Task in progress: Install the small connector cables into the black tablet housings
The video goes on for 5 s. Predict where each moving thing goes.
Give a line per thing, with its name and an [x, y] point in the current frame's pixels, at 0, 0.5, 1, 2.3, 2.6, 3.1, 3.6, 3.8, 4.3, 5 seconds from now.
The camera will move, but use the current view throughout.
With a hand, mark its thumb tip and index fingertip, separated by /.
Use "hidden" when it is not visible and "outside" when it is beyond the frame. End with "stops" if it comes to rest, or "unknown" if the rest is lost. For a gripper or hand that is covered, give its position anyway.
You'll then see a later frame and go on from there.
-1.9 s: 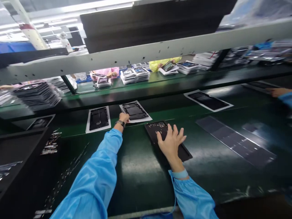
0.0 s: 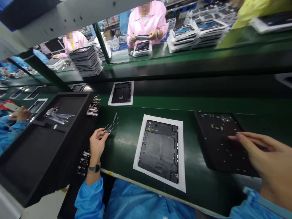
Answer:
black flex cable with small board: [111, 124] [157, 127] [163, 161] [156, 165] [155, 164] [156, 165] [153, 130] [153, 128] [167, 142] [176, 150]
small connector with thin red wire: [229, 137] [197, 138] [171, 152] [165, 153] [165, 154] [166, 157] [144, 117] [144, 116] [159, 134] [168, 161]
left hand: [108, 133]/[105, 130] [145, 132]/[142, 131] [166, 149]/[166, 148] [164, 152]/[166, 154] [166, 154]/[167, 155] [168, 157]/[166, 157] [142, 122]/[140, 117] [143, 122]/[141, 118] [161, 140]/[157, 134] [168, 159]/[165, 157]
right hand: [235, 134]/[235, 133] [203, 135]/[201, 136] [171, 152]/[171, 155] [167, 155]/[166, 159] [166, 156]/[165, 160] [166, 158]/[164, 160] [172, 166]/[178, 164] [172, 168]/[177, 166] [175, 173]/[174, 174] [169, 165]/[166, 169]

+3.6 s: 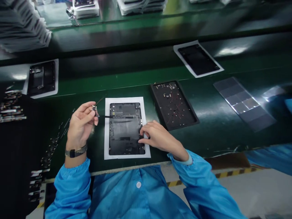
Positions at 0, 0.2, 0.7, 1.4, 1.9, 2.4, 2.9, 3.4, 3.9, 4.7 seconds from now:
black flex cable with small board: [111, 116] [106, 115] hidden [99, 145] [111, 143] [117, 140] [117, 140] [119, 134] [126, 133] [106, 31]
small connector with thin red wire: [98, 103] [99, 102] [120, 117] [133, 140] [133, 143] [133, 146] [133, 147] [133, 144] [135, 146] hidden
left hand: [97, 111]/[95, 104] [99, 110]/[97, 105] [123, 123]/[119, 118] [133, 139]/[131, 137] [135, 142]/[131, 139] [135, 144]/[133, 143] [135, 144]/[132, 143] [135, 144]/[131, 142] [135, 143]/[132, 141] [115, 100]/[114, 101]
right hand: [139, 141]/[143, 137] [139, 143]/[142, 140] [141, 146]/[140, 148] [135, 143]/[133, 147] [134, 145]/[134, 151] [133, 147]/[135, 153] [133, 148]/[134, 153] [133, 145]/[134, 151] [134, 145]/[136, 151] [150, 106]/[146, 109]

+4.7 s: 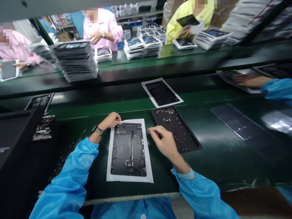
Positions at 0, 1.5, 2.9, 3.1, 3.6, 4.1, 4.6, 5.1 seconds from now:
black tablet housing on white sheet: [128, 149] [70, 108] stops
black tablet housing on white sheet: [162, 92] [154, 91] [136, 102] [129, 129] [124, 153] stops
black flex cable with small board: hidden hidden hidden hidden hidden [72, 147] [66, 150] [127, 164]
small connector with thin red wire: hidden hidden [175, 124] [177, 126] [168, 129] [162, 129] [157, 129] [134, 145]
left hand: [120, 123]/[119, 123] [158, 106]/[156, 103] [129, 104]/[128, 106] [117, 134]/[115, 135] [98, 161]/[100, 163] [61, 162]/[62, 157] [58, 161]/[55, 160] [125, 148]/[125, 149]
right hand: [150, 130]/[147, 133] [177, 121]/[175, 123] [182, 123]/[178, 122] [183, 124]/[181, 123] [169, 125]/[171, 126] unknown

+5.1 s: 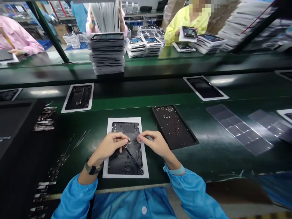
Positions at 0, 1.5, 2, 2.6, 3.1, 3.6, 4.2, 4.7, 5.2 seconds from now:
black flex cable with small board: [131, 156] [122, 168] [122, 170] [122, 170] [122, 171] [120, 155] [124, 130] [134, 142] [140, 151]
small connector with thin red wire: [138, 139] [133, 149] [133, 149] [133, 150] [133, 151] [124, 139] [108, 120] [124, 139] [135, 157]
left hand: [130, 141]/[130, 142] [131, 146]/[133, 149] [131, 147]/[133, 150] [132, 149]/[134, 150] [132, 150]/[134, 151] [123, 140]/[123, 139] [107, 126]/[104, 125] [127, 144]/[124, 140] [136, 158]/[134, 154]
right hand: [139, 137]/[138, 140] [133, 151]/[134, 155] [134, 150]/[134, 155] [133, 152]/[133, 154] [133, 153]/[132, 155] [141, 140]/[139, 141] [134, 152]/[137, 153] [134, 158]/[133, 161] [134, 160]/[136, 164]

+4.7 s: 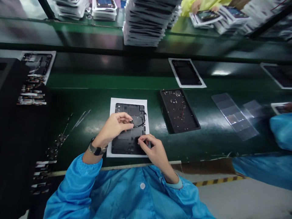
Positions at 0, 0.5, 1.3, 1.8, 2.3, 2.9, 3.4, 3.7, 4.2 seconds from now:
black tablet housing on white sheet: [129, 128] [129, 128] [129, 128] [129, 128] [129, 128] [114, 96] [107, 73] [98, 73] [98, 73]
black tablet housing on white sheet: [186, 72] [186, 72] [186, 72] [186, 72] [186, 72] [186, 72] [186, 72] [177, 62] [173, 64]
black flex cable with small board: [138, 124] [142, 134] [141, 139] [140, 140] [103, 73] stops
small connector with thin red wire: [132, 120] [142, 139] [141, 141] [142, 142] hidden hidden hidden hidden hidden
left hand: [136, 126]/[132, 121] [143, 140]/[140, 136] [142, 141]/[139, 138] [143, 141]/[140, 138] [128, 127]/[124, 131] [120, 72]/[119, 74] [134, 52]/[131, 54] [166, 84]/[164, 81] [155, 79]/[157, 78]
right hand: [139, 140]/[138, 143] [141, 141]/[141, 146] [141, 142]/[142, 146] [142, 142]/[143, 145] [144, 139]/[139, 130] [163, 141]/[159, 137] [161, 136]/[159, 135] [161, 137]/[158, 137] [165, 137]/[160, 141]

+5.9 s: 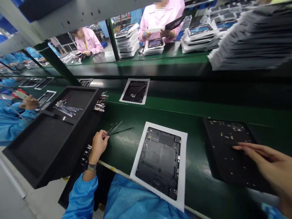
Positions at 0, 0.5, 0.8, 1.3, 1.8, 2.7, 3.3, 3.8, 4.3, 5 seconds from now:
black flex cable with small board: [118, 132] [144, 149] [175, 159] [169, 162] [171, 171] [160, 167] [156, 165] [156, 165] [160, 166] [161, 167]
small connector with thin red wire: [234, 147] [213, 143] [185, 144] [177, 147] [173, 150] [171, 152] [170, 155] [170, 155] [171, 152] [170, 150]
left hand: [108, 135]/[107, 134] [128, 142]/[126, 144] [167, 143]/[161, 145] [173, 146]/[172, 145] [174, 150]/[172, 153] [171, 151]/[169, 150] [170, 153]/[168, 154] [171, 154]/[169, 154] [172, 151]/[169, 151] [171, 149]/[167, 149]
right hand: [243, 147]/[241, 147] [219, 142]/[216, 143] [188, 141]/[186, 143] [178, 145]/[178, 148] [173, 149]/[173, 151] [172, 153]/[172, 156] [172, 156]/[172, 160] [172, 156]/[171, 158] [172, 153]/[172, 156] [174, 150]/[173, 157]

